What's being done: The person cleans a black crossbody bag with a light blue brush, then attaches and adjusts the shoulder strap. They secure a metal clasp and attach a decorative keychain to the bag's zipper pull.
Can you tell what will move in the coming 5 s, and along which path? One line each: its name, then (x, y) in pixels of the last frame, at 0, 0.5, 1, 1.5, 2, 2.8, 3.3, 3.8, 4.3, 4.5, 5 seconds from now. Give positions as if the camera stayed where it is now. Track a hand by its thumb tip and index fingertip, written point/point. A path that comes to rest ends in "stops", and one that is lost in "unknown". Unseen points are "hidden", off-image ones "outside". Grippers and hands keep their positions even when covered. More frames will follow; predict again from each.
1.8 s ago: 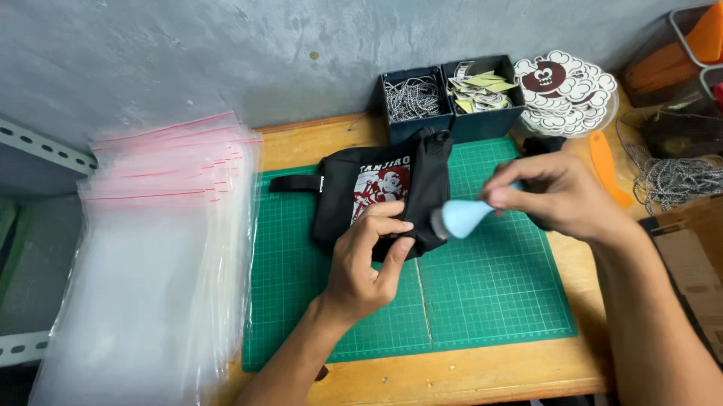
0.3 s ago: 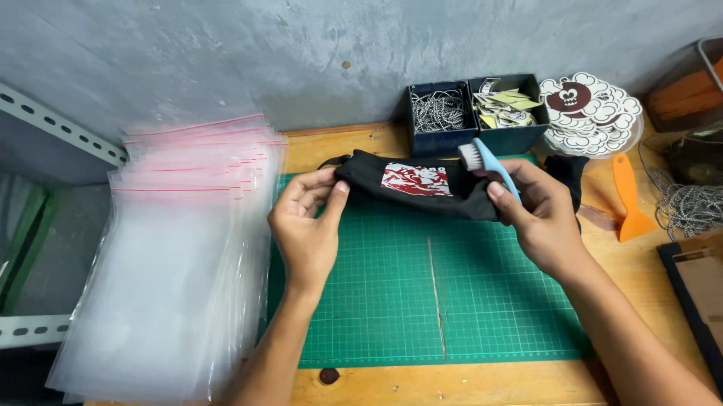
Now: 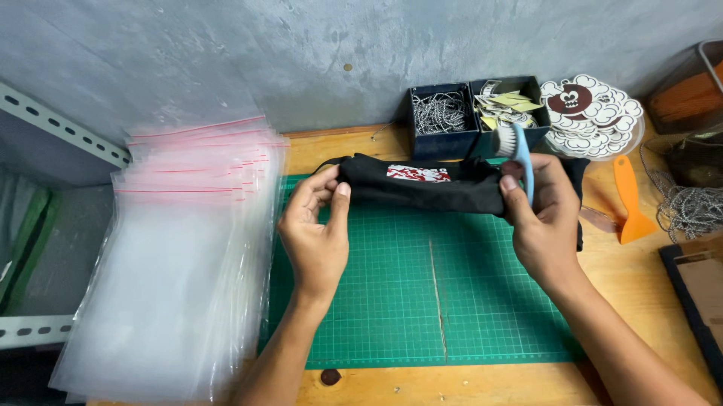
black Tanjiro print bag: (420, 186) (427, 188) (428, 193) (442, 194) (436, 206) (428, 225) (432, 219) (419, 193) (427, 195) (436, 187) (439, 191)
light blue brush: (521, 156) (514, 152) (485, 176) (529, 147) (473, 181) (498, 161) (502, 164) (525, 168) (526, 158) (546, 144) (538, 150)
left hand: (342, 186)/(336, 171) (356, 187)/(344, 180) (366, 195)/(356, 199) (366, 199)/(356, 194) (360, 206)/(377, 205) (334, 243)/(343, 243) (364, 198)/(354, 178) (337, 185)/(327, 195) (351, 209)/(352, 201) (336, 201)/(342, 196) (347, 213)/(356, 198)
right hand: (508, 176)/(511, 163) (512, 175)/(504, 165) (515, 199)/(499, 176) (550, 158)/(536, 151) (494, 190)/(494, 179) (505, 173)/(513, 171) (497, 182)/(505, 175) (521, 173)/(521, 174) (517, 169)/(519, 161) (535, 157)/(535, 157) (532, 162)/(542, 147)

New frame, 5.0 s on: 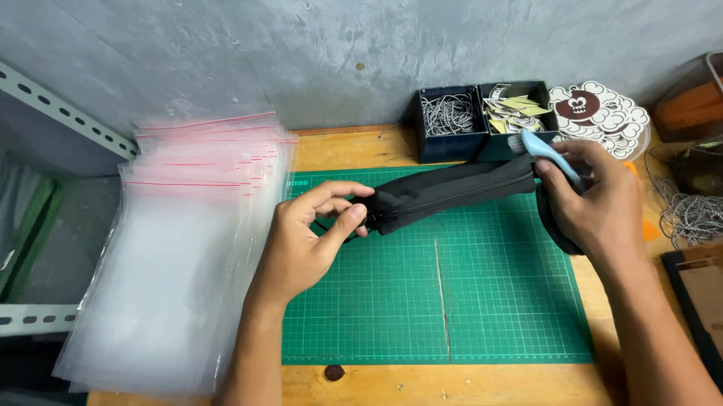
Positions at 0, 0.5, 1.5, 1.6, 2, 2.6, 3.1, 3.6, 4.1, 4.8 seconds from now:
black Tanjiro print bag: (450, 192) (445, 205) (453, 193) (447, 193) (436, 194) (436, 194) (431, 205) (426, 209) (435, 209) (427, 214)
light blue brush: (547, 155) (486, 197) (537, 167) (519, 175) (532, 176) (527, 181) (522, 193) (532, 177) (532, 177) (552, 171)
left hand: (361, 210)/(369, 196) (371, 215)/(387, 191) (373, 203)/(364, 205) (374, 204)/(365, 206) (377, 202)/(363, 210) (362, 198)/(351, 203) (354, 220)/(345, 215) (349, 219)/(337, 223) (339, 203)/(337, 207) (356, 222)/(321, 233)
right hand: (541, 166)/(550, 152) (500, 216)/(489, 197) (558, 170)/(548, 167) (545, 185)/(533, 180) (553, 185)/(543, 185) (538, 185)/(530, 188) (519, 206)/(521, 197) (492, 255)/(491, 235) (508, 248)/(515, 240) (545, 187)/(542, 164)

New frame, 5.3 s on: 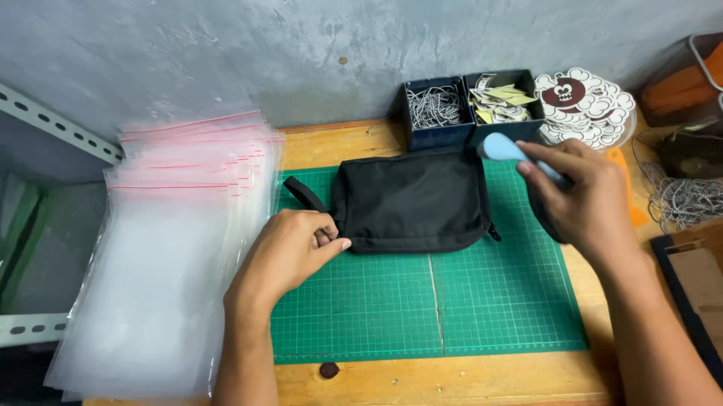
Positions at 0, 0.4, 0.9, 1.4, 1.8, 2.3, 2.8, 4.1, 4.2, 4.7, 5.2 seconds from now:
black Tanjiro print bag: (411, 203) (402, 214) (405, 208) (406, 207) (406, 206) (407, 201) (421, 205) (402, 206) (402, 209) (401, 268) (413, 283)
light blue brush: (522, 157) (364, 194) (446, 181) (522, 165) (520, 172) (508, 174) stops
left hand: (348, 244)/(335, 251) (339, 246)/(334, 245) (345, 247)/(323, 256) (342, 252)/(325, 258) (332, 258)/(324, 254) (324, 231)/(317, 242) (292, 183)/(289, 219) (332, 191)/(297, 179) (327, 198)/(303, 181) (337, 223)/(324, 236) (375, 203)/(375, 204)
right hand: (520, 167)/(521, 142) (395, 196)/(377, 192) (473, 185)/(450, 173) (549, 176)/(530, 161) (543, 183)/(527, 168) (496, 209)/(490, 203) (521, 186)/(500, 191) (481, 195)/(488, 172) (480, 195)/(487, 177) (477, 225)/(492, 249) (435, 222)/(419, 206)

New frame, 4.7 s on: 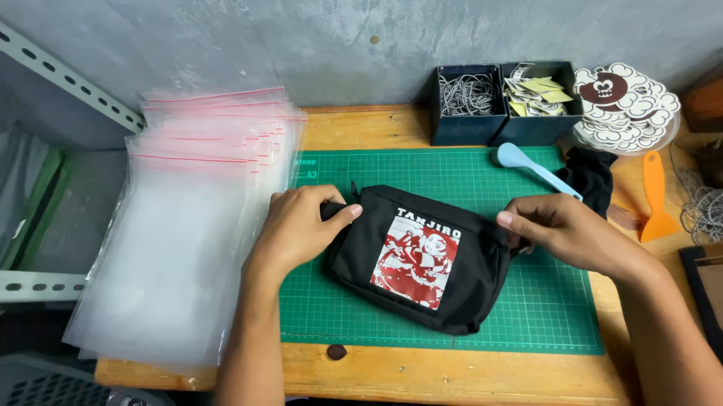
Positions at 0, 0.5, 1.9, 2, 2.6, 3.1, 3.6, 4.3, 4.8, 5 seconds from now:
black Tanjiro print bag: (418, 258) (429, 275) (414, 246) (396, 232) (410, 289) (413, 311) (414, 248) (397, 249) (420, 268) (417, 270)
left hand: (357, 207)/(342, 220) (398, 190)/(398, 191) (373, 165)/(372, 166) (345, 154)/(344, 157) (412, 191)/(412, 187) (438, 211)/(437, 210) (362, 164)/(361, 164) (425, 214)/(428, 216) (443, 271)/(452, 268) (513, 299)/(516, 286)
right hand: (501, 221)/(514, 246) (458, 215)/(441, 197) (461, 216)/(450, 200) (466, 227)/(454, 214) (470, 211)/(452, 201) (472, 237)/(459, 239) (468, 228)/(466, 225) (476, 278)/(481, 283) (450, 245)/(443, 249) (444, 257)/(455, 262)

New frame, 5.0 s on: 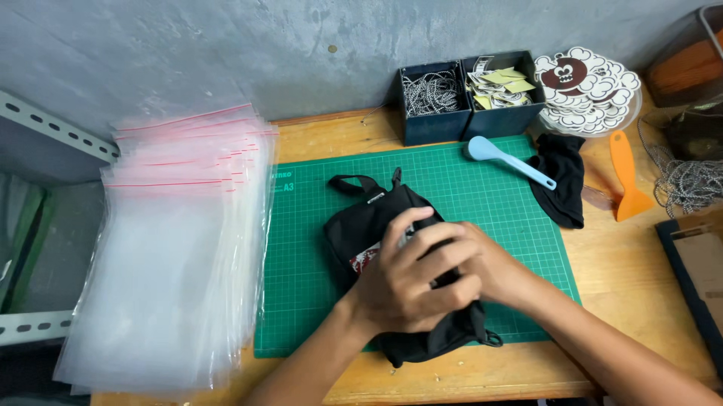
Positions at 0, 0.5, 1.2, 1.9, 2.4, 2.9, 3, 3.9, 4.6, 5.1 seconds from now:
black Tanjiro print bag: (395, 271) (422, 264) (376, 224) (387, 234) (387, 234) (405, 235) (407, 244) (406, 252) stops
black shoulder strap: hidden hidden (546, 119) (438, 159) (382, 162) (423, 169) (426, 168) (421, 216) (411, 178) (421, 221)
left hand: (480, 293)/(483, 279) (379, 203)/(362, 199) (316, 201)/(300, 206) (413, 218)/(400, 224) (271, 167)/(287, 169) (404, 227)/(397, 213) (407, 231)/(395, 223) (406, 227)/(391, 232) (375, 208)/(364, 191) (425, 236)/(421, 201)
right hand: (423, 255)/(435, 259) (421, 242)/(420, 239) (552, 141)/(566, 142) (460, 213)/(448, 164) (435, 262)/(420, 196) (497, 199)/(474, 143) (489, 211)/(477, 136) (461, 212)/(444, 196) (535, 169)/(497, 144) (434, 237)/(429, 205)

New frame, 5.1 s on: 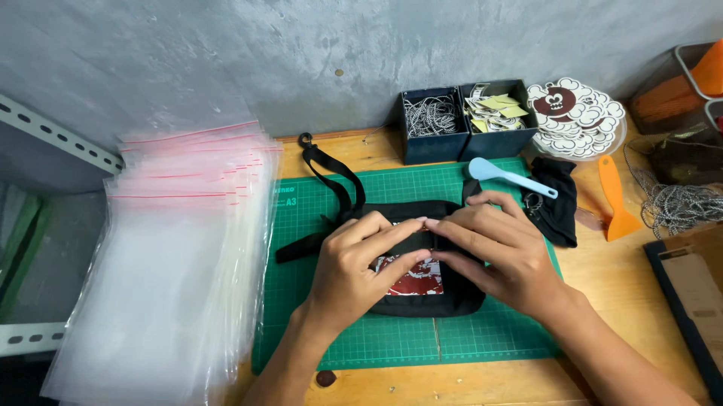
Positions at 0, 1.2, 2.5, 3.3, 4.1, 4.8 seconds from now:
black shoulder strap: (424, 237) (423, 237) (447, 196) (501, 279) (464, 151) (398, 149)
left hand: (428, 251)/(424, 218) (426, 250)/(391, 255) (365, 222)/(356, 193) (411, 241)/(440, 202) (268, 195)/(289, 184) (135, 176)/(170, 168)
right hand: (435, 252)/(431, 222) (448, 240)/(449, 219) (549, 182)/(527, 163) (625, 246)/(579, 218) (638, 124)/(618, 116) (607, 131)/(594, 121)

